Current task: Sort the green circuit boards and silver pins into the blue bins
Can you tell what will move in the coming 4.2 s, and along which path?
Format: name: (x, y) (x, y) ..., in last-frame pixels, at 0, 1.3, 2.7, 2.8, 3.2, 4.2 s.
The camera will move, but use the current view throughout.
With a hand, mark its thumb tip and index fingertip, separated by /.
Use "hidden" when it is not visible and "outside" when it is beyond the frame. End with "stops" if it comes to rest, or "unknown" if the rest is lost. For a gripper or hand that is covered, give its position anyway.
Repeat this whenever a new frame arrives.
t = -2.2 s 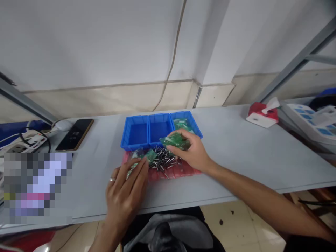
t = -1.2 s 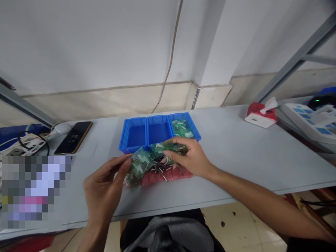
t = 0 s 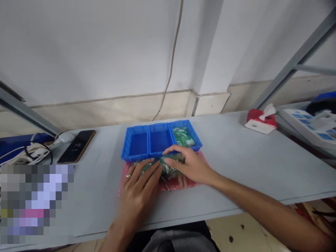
bag of green circuit boards: (146, 168) (136, 181) stops
bag of green circuit boards: (171, 162) (162, 167) hidden hidden hidden hidden
bag of green circuit boards: hidden (180, 138) (184, 166) (185, 166) (186, 165) (205, 162)
left hand: (157, 176)/(164, 168) (119, 190)/(122, 185) (174, 182)/(178, 170) (174, 182)/(177, 170) (181, 194)/(187, 180) (200, 190)/(198, 170)
right hand: (165, 159)/(164, 156) (186, 145)/(173, 134) (201, 178)/(189, 175) (205, 183)/(193, 180) (205, 197)/(194, 190) (204, 155)/(204, 154)

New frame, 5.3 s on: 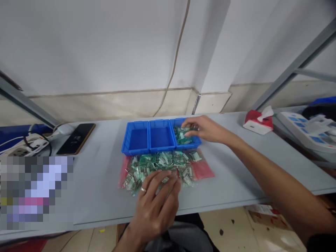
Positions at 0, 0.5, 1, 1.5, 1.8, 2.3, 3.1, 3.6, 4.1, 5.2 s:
bag of green circuit boards: (184, 133) (199, 165) (200, 166) (200, 166) (200, 166) (200, 166) hidden hidden hidden hidden
bunch of green circuit board bags: hidden (183, 135) (182, 136) (180, 133) (175, 132) (159, 152) (161, 159) (159, 162) stops
left hand: (173, 193)/(181, 185) (158, 197)/(162, 188) (156, 195)/(162, 189) (138, 197)/(145, 192) (148, 171)/(141, 148) (138, 161)/(143, 156) (129, 176)/(143, 162) (138, 176)/(151, 164) (146, 182)/(159, 173) (127, 176)/(131, 164)
right hand: (186, 135)/(183, 130) (199, 161)/(196, 157) (187, 143)/(175, 133) (184, 137)/(178, 133) (177, 139)/(166, 132) (165, 150)/(156, 146) (187, 163)/(177, 161) (174, 165)/(166, 163) (187, 155)/(175, 146) (182, 180)/(175, 175)

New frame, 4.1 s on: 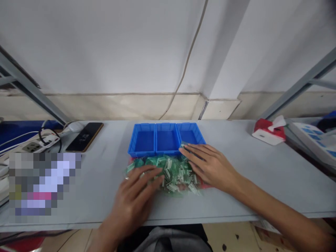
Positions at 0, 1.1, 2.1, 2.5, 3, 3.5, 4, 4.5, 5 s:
left hand: (151, 186)/(165, 177) (132, 178)/(137, 166) (134, 190)/(140, 176) (148, 199)/(155, 187) (184, 199)/(190, 191) (191, 197)/(196, 190) (160, 224)/(170, 214) (147, 147)/(151, 144) (145, 141)/(148, 137)
right hand: (194, 161)/(182, 151) (188, 186)/(181, 181) (182, 199)/(173, 189) (195, 196)/(185, 188) (206, 183)/(199, 173) (202, 184)/(194, 173) (176, 196)/(165, 182) (171, 154)/(167, 149) (185, 147)/(180, 146)

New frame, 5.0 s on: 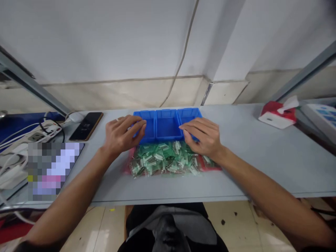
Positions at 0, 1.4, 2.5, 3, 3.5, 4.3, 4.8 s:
small green circuit board bag: hidden hidden hidden (158, 135) (169, 134) (188, 125) (189, 127)
left hand: (144, 126)/(147, 123) (155, 139)/(158, 132) (146, 130)/(148, 130) (144, 132)/(153, 121) (151, 138)/(157, 124) (150, 138)/(156, 129) (146, 135)/(157, 131)
right hand: (185, 131)/(181, 130) (174, 144)/(167, 135) (159, 175)/(153, 158) (175, 141)/(166, 130) (175, 139)/(173, 138) (196, 118)/(188, 115) (191, 125)/(185, 124)

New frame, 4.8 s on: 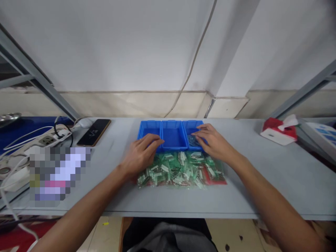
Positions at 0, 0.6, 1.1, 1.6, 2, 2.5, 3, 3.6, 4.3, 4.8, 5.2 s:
small green circuit board bag: hidden hidden hidden (175, 149) (171, 151) (179, 145) (186, 148) (201, 128) (193, 130) (191, 138) (192, 140)
left hand: (153, 145)/(164, 142) (157, 144)/(166, 137) (154, 144)/(164, 139) (160, 151)/(171, 146) (163, 149)/(166, 139) (159, 150)/(171, 142) (160, 151)/(169, 145) (156, 145)/(161, 137) stops
right hand: (196, 138)/(190, 136) (190, 146)/(189, 152) (170, 177)/(160, 174) (185, 152)/(178, 143) (185, 153)/(176, 145) (187, 148)/(184, 143) (182, 155)/(179, 144) (209, 124)/(209, 122) (200, 132)/(197, 127) (192, 138)/(191, 136) (192, 140)/(189, 141)

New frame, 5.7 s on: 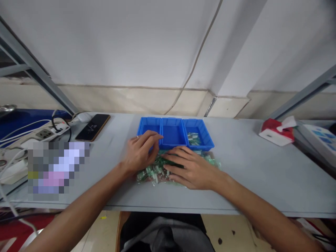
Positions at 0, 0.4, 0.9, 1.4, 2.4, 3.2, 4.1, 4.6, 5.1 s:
small green circuit board bag: hidden (169, 148) (172, 152) (172, 141) (205, 121) (196, 133) stops
left hand: (156, 142)/(162, 138) (154, 142)/(165, 133) (164, 155)/(167, 148) (159, 144)/(164, 138) (162, 150)/(170, 144) (163, 149)/(169, 144) stops
right hand: (170, 178)/(165, 168) (182, 157)/(174, 140) (181, 155)/(177, 150) (185, 156)/(186, 141) (207, 125)/(207, 115) (192, 138)/(191, 138) (195, 136)/(192, 126) unknown

